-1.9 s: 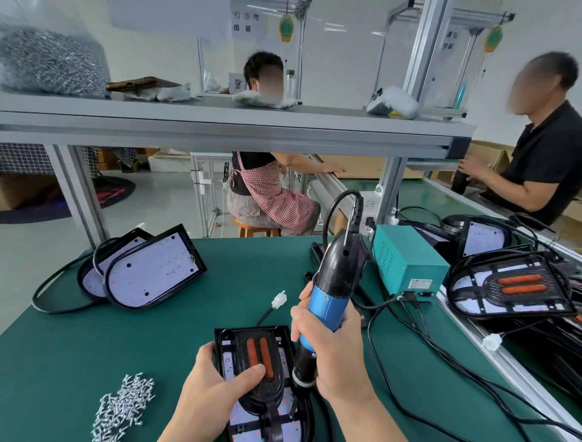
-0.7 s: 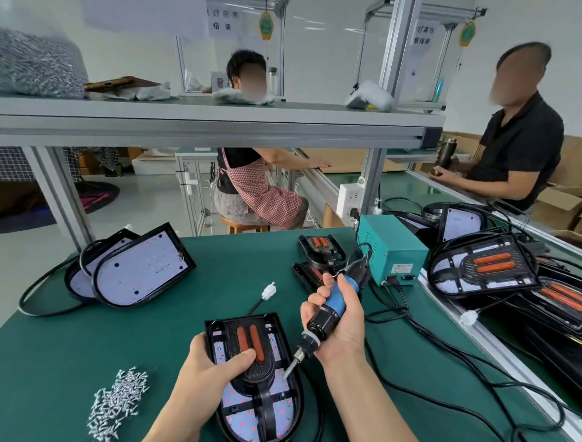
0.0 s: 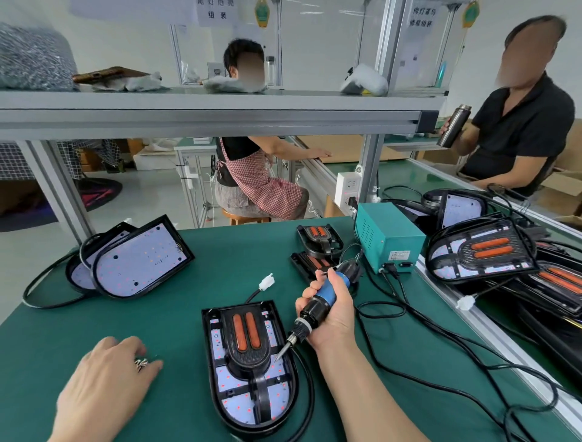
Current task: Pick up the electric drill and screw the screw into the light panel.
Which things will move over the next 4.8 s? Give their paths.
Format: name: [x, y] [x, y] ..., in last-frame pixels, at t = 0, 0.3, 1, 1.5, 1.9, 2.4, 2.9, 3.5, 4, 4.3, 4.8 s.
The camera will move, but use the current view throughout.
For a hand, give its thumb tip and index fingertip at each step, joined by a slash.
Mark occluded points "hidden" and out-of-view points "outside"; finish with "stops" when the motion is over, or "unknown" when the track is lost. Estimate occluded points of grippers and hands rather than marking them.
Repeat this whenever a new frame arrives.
blue and black electric screwdriver: [327, 292] [327, 293] [323, 291] [323, 287] [319, 286] stops
left hand: [161, 361]/[148, 359] [147, 362]/[144, 366] [137, 353]/[133, 364] [220, 347]/[222, 350] [253, 340]/[261, 342] [252, 347]/[259, 349] [249, 347]/[259, 342] [253, 347]/[262, 339] [254, 348]/[260, 336] [252, 349]/[259, 336] [240, 323]/[227, 319]
right hand: [322, 268]/[315, 274] [324, 267]/[315, 274] [327, 267]/[311, 272] [333, 262]/[316, 270] [336, 262]/[315, 269] [336, 261]/[316, 269] [333, 259]/[313, 267] [329, 258]/[311, 267] [327, 258]/[311, 267] [324, 256]/[310, 264] [326, 254]/[311, 261]

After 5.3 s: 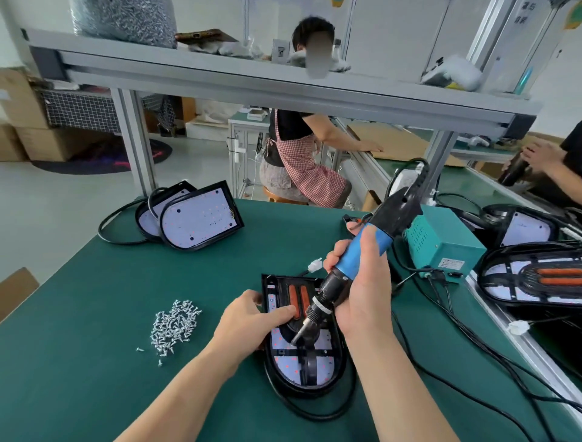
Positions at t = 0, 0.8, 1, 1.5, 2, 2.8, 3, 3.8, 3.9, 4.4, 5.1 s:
blue and black electric screwdriver: [356, 257] [319, 257] [319, 255] [318, 256] [384, 254] [371, 274] [369, 272] [370, 270] [371, 270] [370, 270] [366, 266]
small silver screw: [294, 342] [276, 353] hidden hidden hidden hidden hidden hidden hidden hidden hidden
left hand: [296, 307]/[273, 303] [291, 305]/[267, 293] [289, 305]/[276, 301] [289, 306]/[276, 306] [290, 301]/[278, 302] [183, 308]/[195, 307] [190, 301]/[201, 299] [291, 327]/[303, 326] [293, 329]/[304, 325] [297, 331]/[307, 326] [289, 332]/[300, 332]
right hand: [364, 224]/[349, 228] [307, 234]/[304, 229] [298, 239]/[302, 231] [291, 251]/[300, 245] [373, 228]/[368, 226] [375, 247]/[361, 250] [374, 245]/[358, 248] [378, 242]/[362, 245] [379, 242]/[363, 245] [376, 242]/[363, 246] [366, 239]/[355, 244]

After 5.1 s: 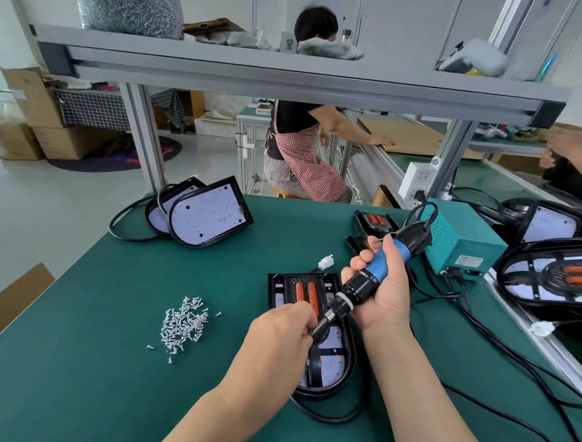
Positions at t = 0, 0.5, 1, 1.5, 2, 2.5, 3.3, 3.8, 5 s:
blue and black electric screwdriver: [381, 263] [380, 266] [381, 268] [382, 268] [387, 239] [340, 194] [299, 200] [298, 202] [304, 202]
small silver screw: hidden hidden hidden [305, 334] [310, 300] [282, 278] [267, 282] [267, 281] hidden
left hand: [301, 331]/[313, 332] [299, 335]/[312, 329] [312, 324]/[315, 314] [299, 295]/[272, 295] [297, 296]/[284, 302] [290, 300]/[286, 290] [289, 298]/[282, 293] [291, 298]/[284, 293] [295, 298]/[286, 282]
right hand: [381, 235]/[370, 241] [378, 238]/[370, 244] [379, 240]/[372, 249] [381, 240]/[372, 247] [391, 210]/[383, 220] [335, 172]/[342, 181] [290, 184]/[298, 187] [283, 190]/[294, 197] [286, 191]/[291, 183]

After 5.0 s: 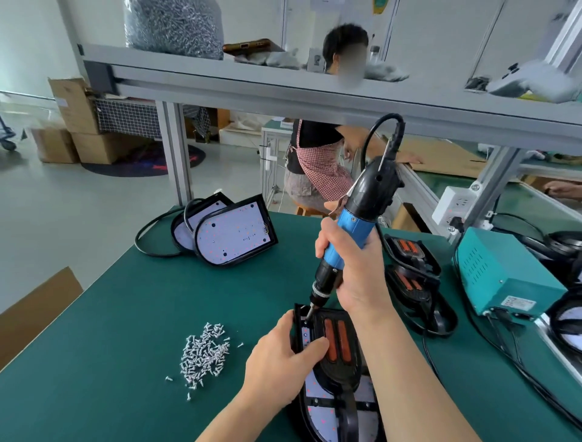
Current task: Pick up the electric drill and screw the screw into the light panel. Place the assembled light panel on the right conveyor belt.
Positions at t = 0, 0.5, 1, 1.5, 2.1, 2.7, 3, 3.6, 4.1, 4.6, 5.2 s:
blue and black electric screwdriver: [347, 239] [438, 276] [487, 349] [492, 359] [518, 376] stops
light panel with black and orange cover: [339, 378] [340, 380] [340, 378] [343, 384] [341, 380] [372, 366] [486, 336] outside outside outside outside
left hand: [325, 337]/[312, 314] [325, 339]/[312, 315] [329, 338]/[305, 309] [328, 343]/[316, 320] [322, 337]/[315, 330] [322, 301]/[349, 310] [376, 336]/[398, 335] [393, 387]/[385, 367] [398, 384]/[389, 365] [396, 385]/[386, 365] [398, 382]/[386, 370]
right hand: [324, 220]/[327, 211] [409, 246]/[408, 257] [465, 319]/[470, 336] [464, 340]/[507, 333] [355, 326]/[366, 348] [370, 329]/[381, 311] [465, 295]/[501, 269] outside outside outside outside

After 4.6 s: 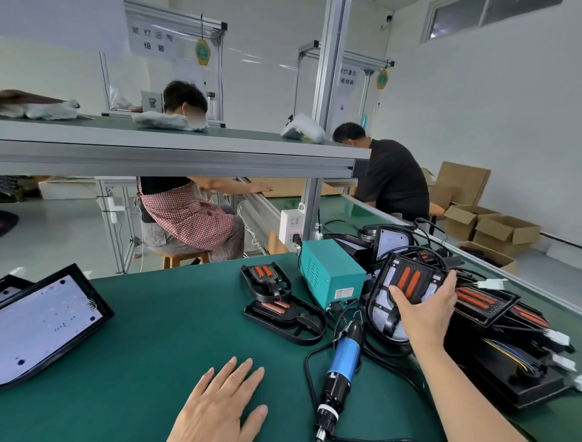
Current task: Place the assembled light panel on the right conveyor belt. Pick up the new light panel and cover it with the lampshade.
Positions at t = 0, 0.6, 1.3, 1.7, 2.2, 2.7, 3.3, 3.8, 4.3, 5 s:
light panel with black and orange cover: [406, 297] [403, 279] [394, 287] stops
white LED panel in black housing: [44, 324] [44, 324] [44, 324] [44, 324] [44, 324] [44, 324] [43, 326] [71, 331] [173, 357] [189, 366]
left hand: [262, 419]/[257, 400] [264, 415]/[258, 404] [266, 394]/[267, 356] [261, 390]/[262, 355] [221, 374]/[230, 353] [71, 298]/[26, 269] outside outside/[13, 345] [119, 365]/[112, 378] [113, 349]/[109, 370]
right hand: [391, 287]/[452, 272] [393, 272]/[449, 257] [413, 303]/[451, 284] [287, 322]/[305, 291] [217, 344]/[210, 336] [201, 351]/[191, 350] [197, 350]/[188, 350] [199, 350]/[191, 349] [193, 320]/[209, 306] [211, 334]/[201, 330]

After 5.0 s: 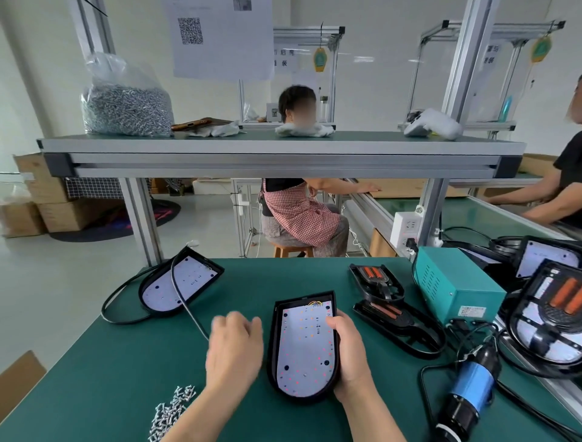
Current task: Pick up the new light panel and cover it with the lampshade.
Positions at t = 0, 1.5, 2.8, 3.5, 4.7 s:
white LED panel in black housing: [305, 346] [314, 363] [314, 395] [310, 406] [314, 392]
black lampshade with orange strips: [376, 282] [376, 282] [381, 289] [322, 351] [310, 384]
left hand: [251, 316]/[248, 332] [272, 393]/[263, 409] [280, 357]/[273, 326] [268, 345]/[271, 332] [278, 356]/[270, 333]
right hand: [324, 323]/[315, 317] [325, 325]/[324, 335] [379, 302]/[382, 296] [325, 417]/[330, 413] [334, 440]/[317, 438]

